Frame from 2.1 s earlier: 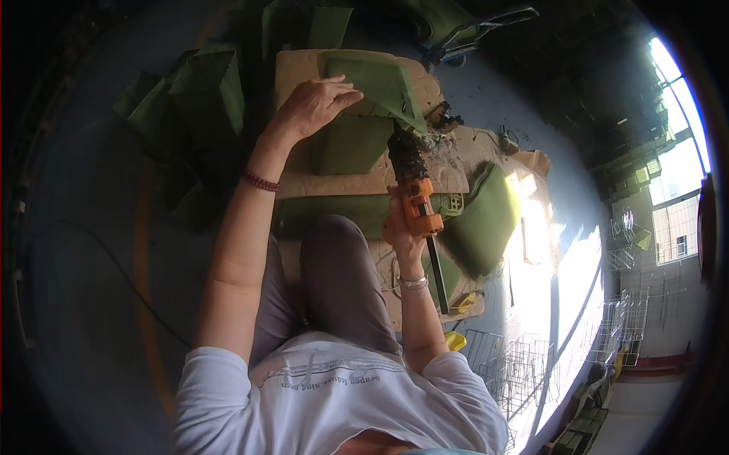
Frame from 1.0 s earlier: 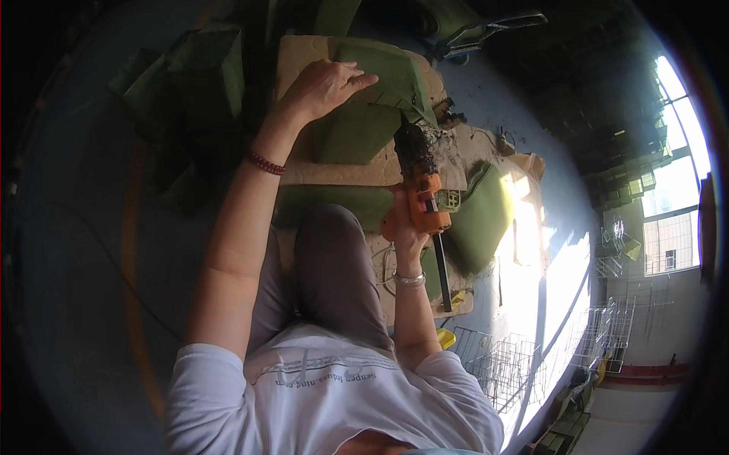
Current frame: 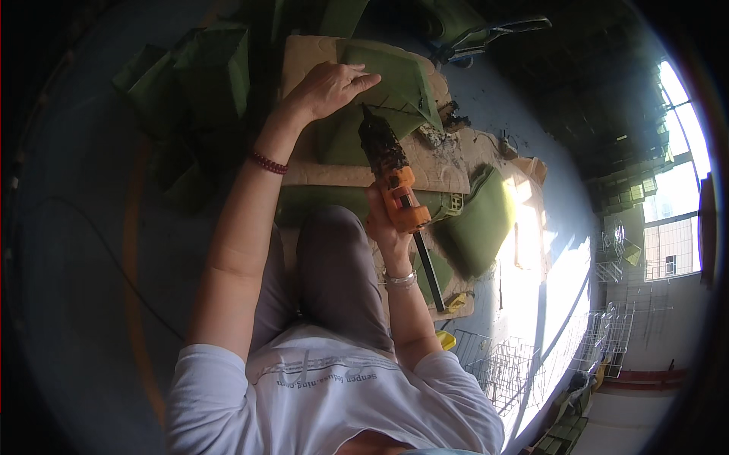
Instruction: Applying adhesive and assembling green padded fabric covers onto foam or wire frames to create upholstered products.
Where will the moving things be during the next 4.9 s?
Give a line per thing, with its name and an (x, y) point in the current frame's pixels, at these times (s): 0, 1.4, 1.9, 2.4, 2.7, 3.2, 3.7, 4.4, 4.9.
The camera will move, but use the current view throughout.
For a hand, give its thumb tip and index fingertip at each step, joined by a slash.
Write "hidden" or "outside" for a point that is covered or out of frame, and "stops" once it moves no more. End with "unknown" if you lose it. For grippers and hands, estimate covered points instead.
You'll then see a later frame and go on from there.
orange hot glue gun: (394, 176) (418, 174) (431, 177) (441, 179) (452, 180) (451, 181) (449, 181) (434, 178) (401, 171)
right hand: (368, 194)/(378, 182) (393, 190)/(399, 187) (394, 192)/(410, 183) (418, 187)/(421, 179) (424, 187)/(433, 181) (428, 188)/(434, 185) (425, 187)/(430, 182) (407, 191)/(411, 183) (378, 187)/(384, 181)

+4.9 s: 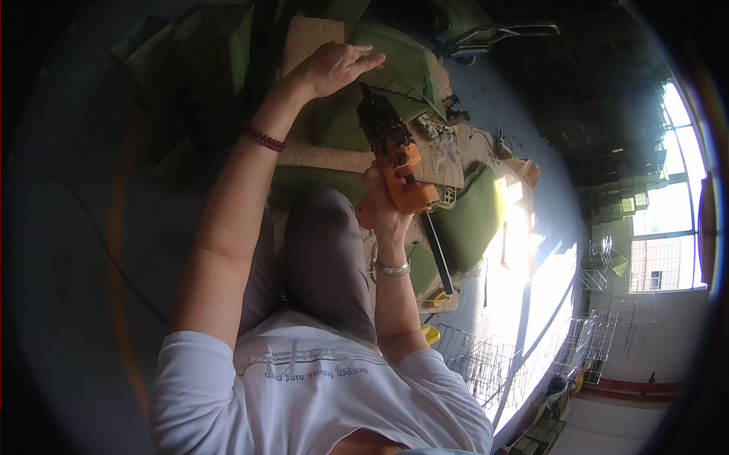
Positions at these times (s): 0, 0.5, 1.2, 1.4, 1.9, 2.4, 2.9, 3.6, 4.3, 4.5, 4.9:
orange hot glue gun: (396, 156) (403, 159) (464, 192) (459, 186) (448, 153) (473, 190) (486, 182) (483, 160) (480, 165) (476, 156) (467, 161)
green fabric box with square top panel: (378, 85) (382, 84) (386, 81) (393, 83) (403, 84) (411, 88) (410, 95) (406, 92) (405, 93) stops
right hand: (372, 171)/(378, 165) (376, 174)/(383, 165) (465, 203)/(447, 181) (461, 196)/(445, 174) (451, 159)/(441, 139) (472, 196)/(460, 182) (499, 193)/(475, 181) (499, 187)/(476, 170) (480, 179)/(466, 185) (474, 163)/(462, 170) (466, 170)/(456, 180)

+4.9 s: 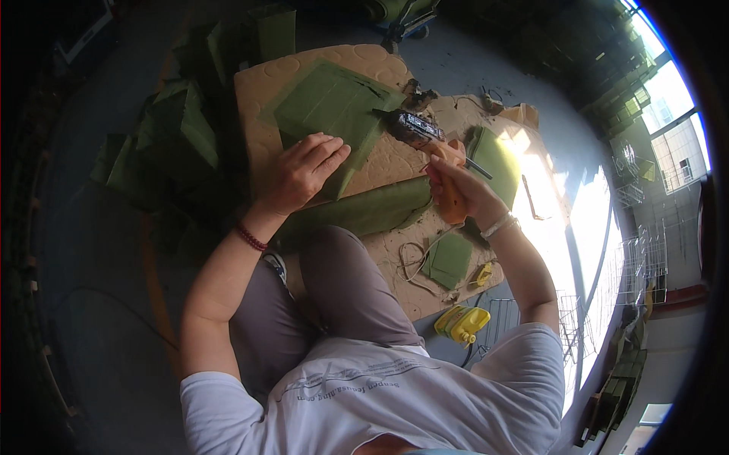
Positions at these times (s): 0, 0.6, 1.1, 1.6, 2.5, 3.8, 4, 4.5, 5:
orange hot glue gun: (434, 146) (437, 145) (431, 154) (422, 173) (451, 129) (434, 177) (424, 180) (386, 181) (379, 178)
green fabric box with square top panel: (333, 117) (334, 118) (334, 118) (334, 122) (335, 119) (316, 116) stops
left hand: (329, 163)/(344, 147) (329, 159)/(347, 147) (331, 157)/(343, 148) (330, 157)/(338, 149) (333, 160)/(337, 145) (308, 150)/(318, 136) (309, 140)/(316, 128) (301, 125)/(303, 117) (299, 126)/(300, 116)
right hand: (435, 156)/(431, 168) (434, 151)/(431, 162) (430, 162)/(426, 173) (427, 186)/(423, 192) (450, 134)/(444, 146) (420, 207)/(414, 184) (409, 214)/(406, 187) (372, 217)/(368, 197) (365, 209)/(362, 202)

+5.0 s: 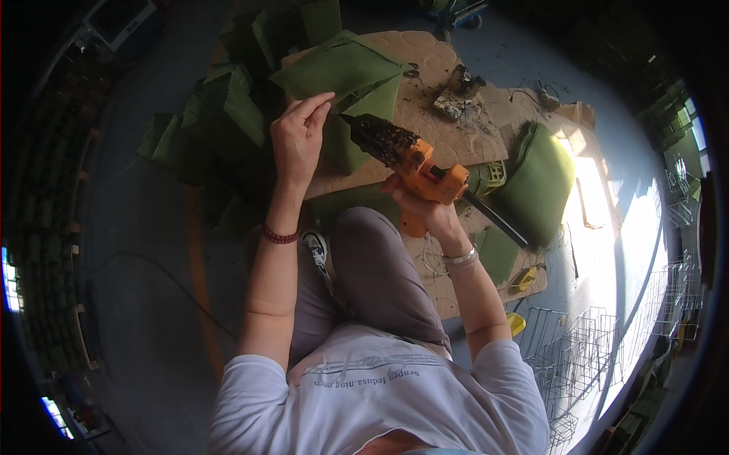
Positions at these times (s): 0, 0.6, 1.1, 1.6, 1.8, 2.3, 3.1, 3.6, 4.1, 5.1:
orange hot glue gun: (411, 159) (416, 157) (424, 151) (432, 145) (435, 142) (445, 134) (458, 122) stops
right hand: (395, 191)/(393, 183) (398, 189)/(398, 182) (405, 183)/(404, 173) (412, 175)/(410, 165) (413, 172)/(414, 159) (423, 165)/(425, 150) (438, 147)/(438, 134) (440, 143)/(441, 133) (441, 140)/(441, 126) (443, 138)/(443, 129)

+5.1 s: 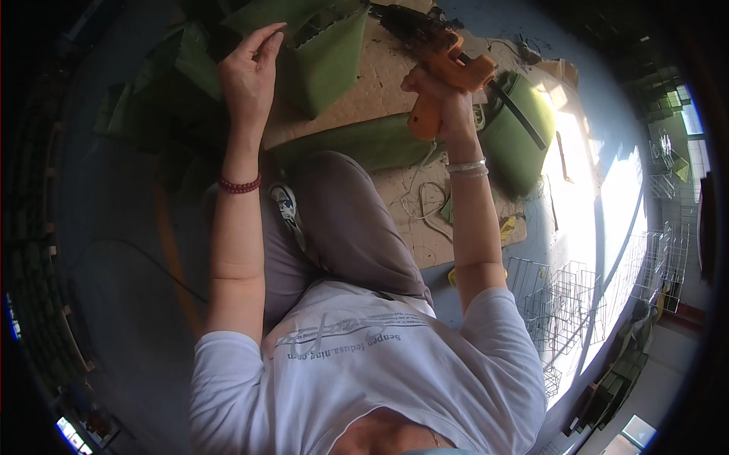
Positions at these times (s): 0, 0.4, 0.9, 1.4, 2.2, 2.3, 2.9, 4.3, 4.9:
orange hot glue gun: (439, 52) (438, 54) (434, 54) (434, 56) (421, 67) (420, 67) (408, 75) (393, 86) (429, 110)
left hand: (280, 34)/(281, 25) (283, 33)/(284, 24) (284, 31)/(286, 24) (285, 32)/(287, 24) (286, 31)/(286, 22) (286, 32)/(286, 23) (287, 30)/(289, 21) (286, 32)/(287, 23) (270, 62)/(279, 40)
right hand: (419, 74)/(417, 65) (417, 75)/(416, 63) (413, 82)/(412, 71) (414, 84)/(413, 78) (399, 99)/(399, 83) (399, 100)/(398, 84) (390, 109)/(389, 88) (378, 122)/(376, 106) (410, 138)/(405, 119)

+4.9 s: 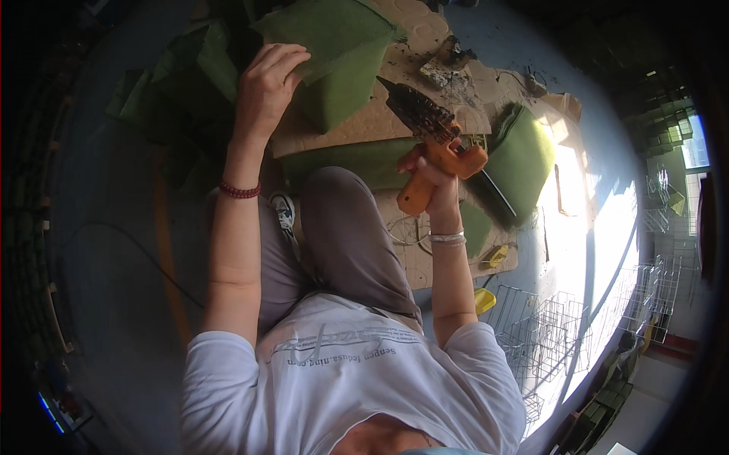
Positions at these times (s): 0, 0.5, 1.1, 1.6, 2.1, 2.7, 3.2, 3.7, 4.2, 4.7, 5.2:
orange hot glue gun: (439, 138) (448, 119) (441, 104) (449, 99) stops
green fabric box with square top panel: (330, 57) (336, 46) (313, 44) stops
left hand: (294, 73)/(307, 54) (327, 74)/(301, 44) (282, 73)/(257, 55) (274, 64)/(284, 82) (286, 67)/(294, 77) (287, 74)/(295, 81) (339, 56)/(349, 71) (338, 60)/(348, 77) stops
right hand: (418, 162)/(414, 144) (439, 113)/(428, 104) (431, 110)/(416, 115) (393, 33)/(377, 52) (377, 48)/(375, 58) (370, 48)/(369, 57) (372, 51)/(370, 58) (386, 38)/(380, 50) (391, 32)/(382, 45) (374, 24)/(367, 32) (379, 15)/(362, 26)

